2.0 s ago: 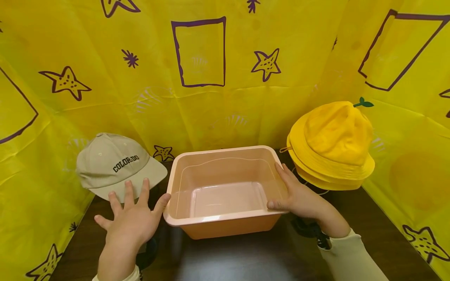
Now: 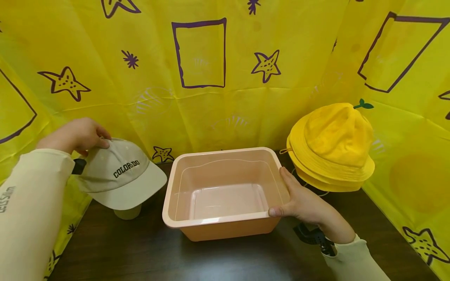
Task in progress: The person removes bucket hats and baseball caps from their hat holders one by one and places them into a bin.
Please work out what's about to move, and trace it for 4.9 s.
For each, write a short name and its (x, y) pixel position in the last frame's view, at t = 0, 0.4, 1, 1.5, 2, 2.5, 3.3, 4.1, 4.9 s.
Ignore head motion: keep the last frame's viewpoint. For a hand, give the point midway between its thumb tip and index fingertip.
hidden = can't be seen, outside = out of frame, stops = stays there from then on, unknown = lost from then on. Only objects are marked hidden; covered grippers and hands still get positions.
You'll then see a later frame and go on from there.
beige COLORADO baseball cap: hidden (118, 168) (110, 150) (110, 125) (154, 129) (196, 159) (233, 191) (229, 196) (237, 200)

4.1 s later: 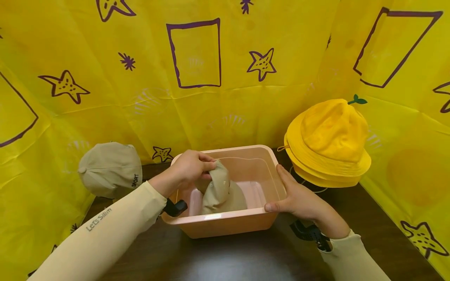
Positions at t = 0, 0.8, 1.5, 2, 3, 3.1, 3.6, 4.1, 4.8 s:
beige COLORADO baseball cap: (221, 192) (227, 193) (232, 192) (234, 188) (222, 192) stops
left hand: (214, 166) (222, 188) (224, 207) (224, 209) (229, 197) (227, 188) (168, 156) (82, 156) (85, 168)

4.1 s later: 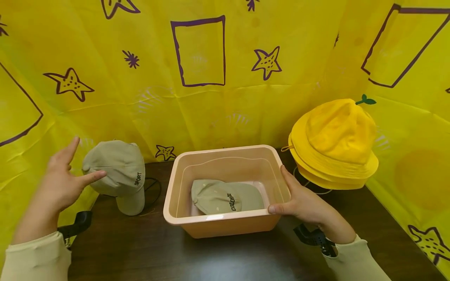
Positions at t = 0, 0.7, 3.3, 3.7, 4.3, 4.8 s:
beige SPORT baseball cap: (118, 172) (117, 171) hidden (138, 133) (206, 162) (221, 183)
left hand: (86, 155) (89, 166) unknown

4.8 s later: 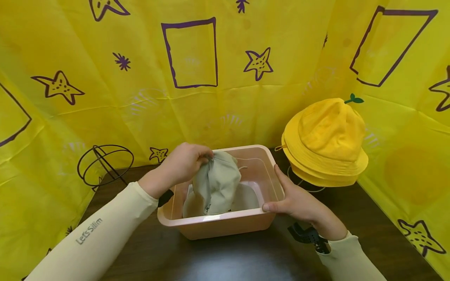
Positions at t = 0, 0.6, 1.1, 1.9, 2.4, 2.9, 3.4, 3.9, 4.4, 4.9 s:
beige SPORT baseball cap: (214, 184) (231, 194) (236, 195) (228, 190) (227, 191) (227, 190) (220, 197) stops
left hand: (207, 159) (236, 174) (249, 202) (248, 210) (249, 211) (249, 210) (211, 189) (165, 190) (165, 198) (165, 200)

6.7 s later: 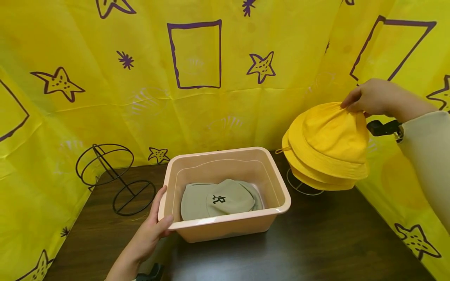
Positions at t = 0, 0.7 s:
yellow bucket hat with sprout: (329, 140) (350, 104)
right hand: (345, 107) (369, 66)

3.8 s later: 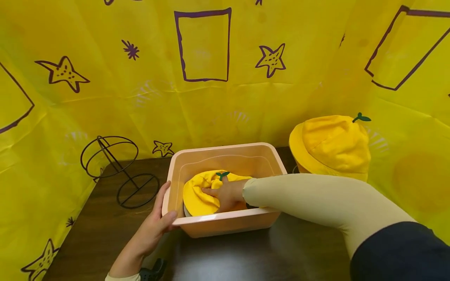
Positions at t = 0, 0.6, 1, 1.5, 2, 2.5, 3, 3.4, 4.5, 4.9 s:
yellow bucket hat with sprout: (213, 192) (214, 193) (215, 194) (215, 194) (210, 193) (220, 193) (227, 191) stops
yellow bucket hat with sprout: (331, 146) (331, 146) (331, 146) (331, 146) (331, 146) (331, 146) (331, 146) (331, 146) (334, 149) (343, 138)
right hand: (204, 204) (211, 204) (211, 205) (211, 204) (205, 208) (203, 197) (211, 135) (275, 98) (346, 126) (360, 108)

